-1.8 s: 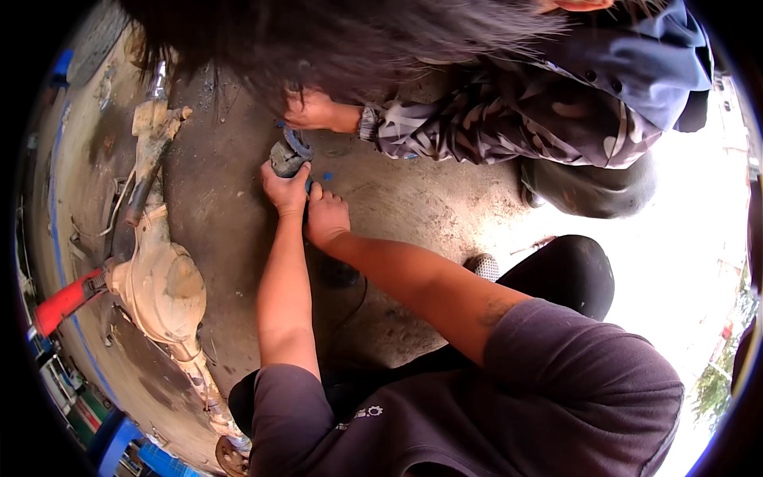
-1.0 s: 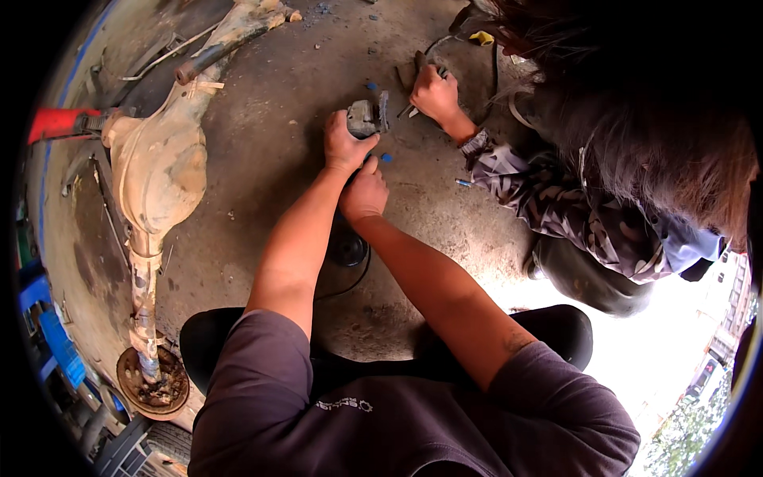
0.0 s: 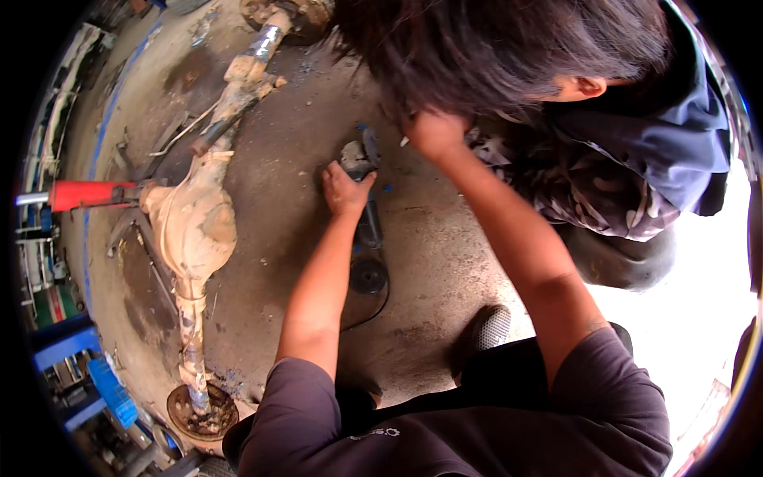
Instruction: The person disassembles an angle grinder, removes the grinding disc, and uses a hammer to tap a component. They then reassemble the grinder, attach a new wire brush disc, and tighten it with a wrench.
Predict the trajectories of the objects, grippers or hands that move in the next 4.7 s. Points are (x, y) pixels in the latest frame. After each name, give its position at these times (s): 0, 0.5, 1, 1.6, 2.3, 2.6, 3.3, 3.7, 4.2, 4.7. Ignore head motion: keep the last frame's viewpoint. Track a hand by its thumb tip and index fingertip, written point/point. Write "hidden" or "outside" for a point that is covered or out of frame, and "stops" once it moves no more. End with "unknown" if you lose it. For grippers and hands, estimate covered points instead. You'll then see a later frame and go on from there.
blue angle grinder: (362, 191) (357, 194) (365, 180) (353, 183) (351, 177) (351, 176) (351, 183) stops
small sledgehammer with orange handle: hidden hidden (467, 130) (506, 203) (532, 274) (532, 272) (525, 266) (532, 269) (528, 271) (535, 269)
dark-handled screwdriver: (509, 261) (509, 261) (509, 261) (509, 261) (509, 261) (509, 261) (509, 261) (509, 261) (463, 248) (405, 233)
left hand: (371, 175)/(337, 164) (365, 185)/(342, 156) (379, 198)/(342, 174) (350, 211)/(330, 193) (339, 198)/(329, 174) (343, 198)/(331, 174) (346, 203)/(330, 171) (424, 236)/(418, 217) (499, 246)/(500, 240) (403, 239)/(402, 238)
right hand: (406, 122)/(414, 120) (453, 106)/(453, 105) (456, 132)/(455, 130) (505, 214)/(501, 208) (538, 291)/(539, 292) (544, 287)/(543, 288) (539, 281)/(537, 279) (542, 283)/(539, 281) (541, 281)/(538, 279) (547, 279)/(546, 281)

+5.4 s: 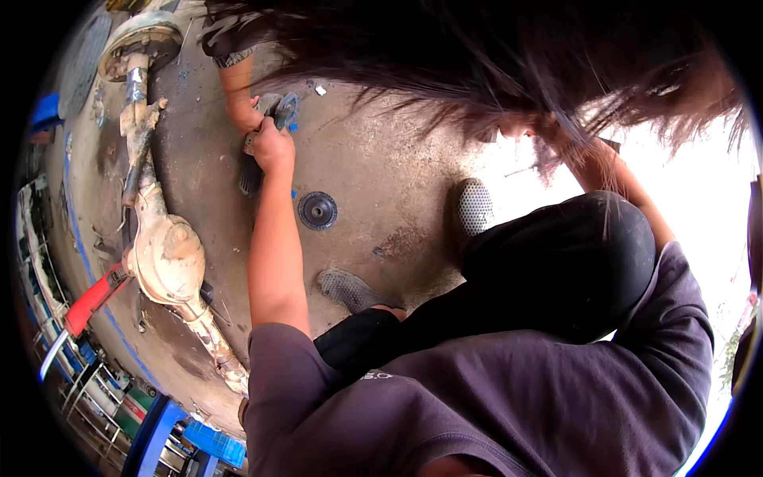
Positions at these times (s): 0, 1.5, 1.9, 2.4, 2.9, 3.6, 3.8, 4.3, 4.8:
small sledgehammer with orange handle: hidden (510, 126) (513, 126) (509, 127) (509, 129) (454, 122) stops
dark-handled screwdriver: (283, 112) (280, 113) (275, 122) (274, 118) (270, 130) hidden hidden hidden hidden
left hand: (285, 122)/(274, 121) (288, 112)/(276, 114) (287, 119)/(281, 121) (283, 118)/(277, 117) (284, 131)/(281, 124) (259, 159)/(237, 146) (265, 154)/(249, 145) (265, 160)/(248, 149) (267, 159)/(251, 150)
right hand: (510, 132)/(510, 131) (518, 139)/(521, 134) (523, 139)/(522, 135) (522, 139)/(515, 133) (509, 140)/(515, 132) (430, 130)/(432, 109) (329, 120)/(342, 70) (289, 130)/(276, 102) (282, 131)/(282, 96)

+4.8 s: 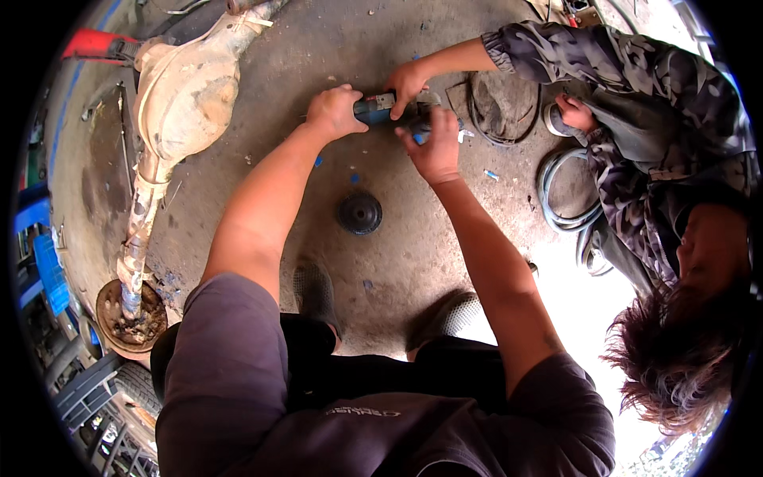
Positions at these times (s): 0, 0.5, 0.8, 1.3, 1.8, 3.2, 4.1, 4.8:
blue angle grinder: (377, 110) (384, 104) (376, 107) (374, 109) (379, 108) (396, 135) (394, 155) (389, 145)
dark-handled screwdriver: hidden hidden hidden hidden hidden (473, 169) (443, 167) (480, 167)
left hand: (362, 126)/(358, 102) (365, 123)/(362, 93) (360, 125)/(355, 92) (359, 124)/(355, 91) (362, 127)/(356, 98) (418, 115)/(393, 83) (410, 103)/(401, 86) (381, 88)/(367, 80)
right hand: (407, 127)/(440, 107) (435, 118)/(466, 118) (410, 119)/(450, 107) (399, 130)/(425, 107) (396, 136)/(406, 117) (463, 162)/(472, 156) (432, 159)/(444, 151) (429, 137)/(433, 124)

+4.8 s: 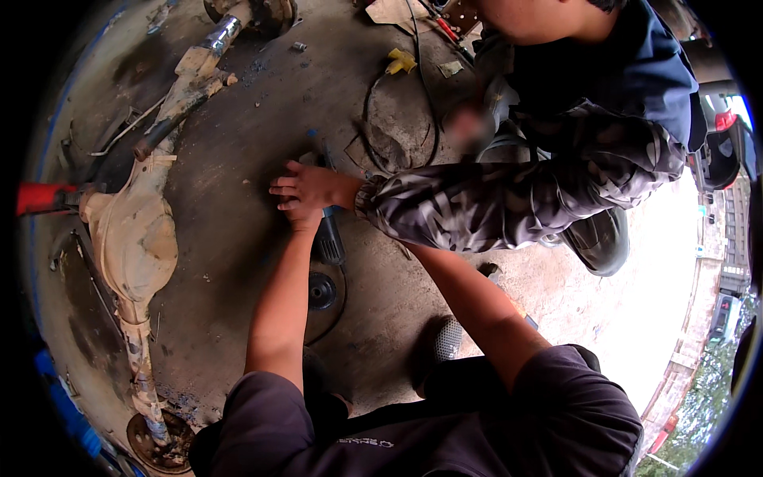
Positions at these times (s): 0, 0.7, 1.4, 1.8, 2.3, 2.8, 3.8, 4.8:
blue angle grinder: (325, 221) (324, 216) (332, 211) (331, 218) (329, 216) (326, 217) (302, 197) (302, 196)
dark-handled screwdriver: (406, 210) (437, 196) (437, 196) (437, 196) (437, 196) (436, 198) hidden (392, 232)
left hand: (299, 172)/(285, 170) (331, 188)/(302, 170) (337, 187)/(307, 169) (340, 188)/(312, 168) (346, 184)/(316, 164) (334, 193)/(294, 183) (301, 212)/(286, 184) (335, 207)/(327, 187)
right hand: (354, 202)/(353, 189) (325, 146)/(329, 157) (331, 143)/(336, 157) (332, 145)/(338, 157) (346, 135)/(350, 150) (424, 209)/(435, 208) (424, 222)/(424, 222) (381, 239)/(380, 243)

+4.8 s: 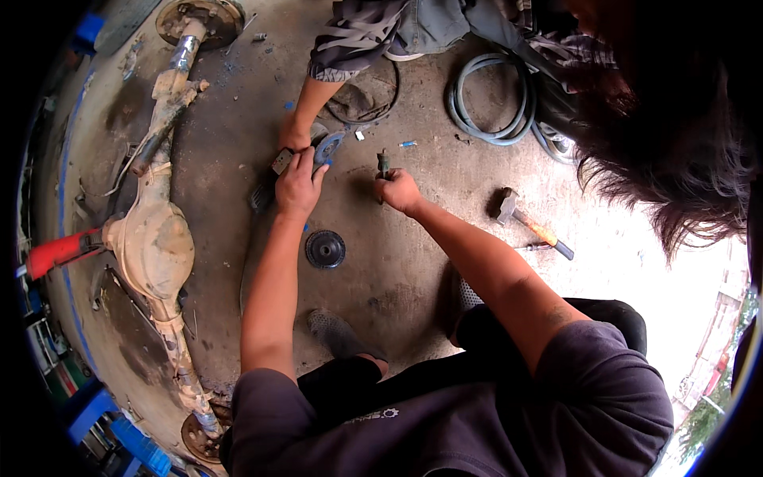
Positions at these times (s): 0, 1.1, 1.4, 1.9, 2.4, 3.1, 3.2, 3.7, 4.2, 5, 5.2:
blue angle grinder: (281, 165) (281, 165) (281, 165) (281, 165) (281, 165) (281, 165) (281, 165) (290, 160) (297, 162) (305, 177) (318, 175)
dark-handled screwdriver: (383, 174) (380, 176) (383, 176) (383, 174) (383, 173) (383, 173) (382, 172) (383, 173) (385, 173) (383, 186) (383, 195)
left hand: (320, 165)/(306, 149) (324, 171)/(317, 176) (337, 136)/(327, 137) (336, 140)/(326, 142) (333, 151)/(321, 147) (336, 147)/(326, 140) (333, 150)/(323, 146) (302, 170)/(287, 160) (296, 179)/(279, 159) (318, 185)/(301, 172) (331, 183)/(315, 166)

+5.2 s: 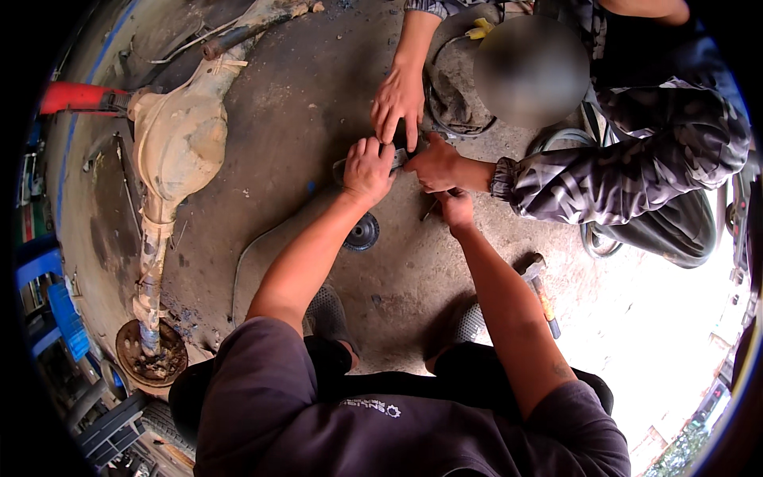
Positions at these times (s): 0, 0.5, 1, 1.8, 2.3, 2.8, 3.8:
blue angle grinder: (391, 159) (419, 134) (399, 141) (365, 146) (365, 146) (365, 146) (381, 140)
dark-handled screwdriver: (434, 205) (446, 195) (440, 189) (437, 198) (437, 200) (447, 215) (473, 210)
left hand: (392, 170)/(388, 147) (382, 160)/(376, 141) (384, 161)/(377, 140) (425, 163)/(418, 160) (418, 165)/(413, 163) (406, 155)/(406, 146) (384, 151)/(376, 129)
right hand: (434, 188)/(434, 190) (431, 191)/(431, 193) (431, 191)/(431, 194) (435, 187)/(436, 187) (436, 190)/(438, 190) (438, 213)/(439, 202) (464, 219)/(469, 216)

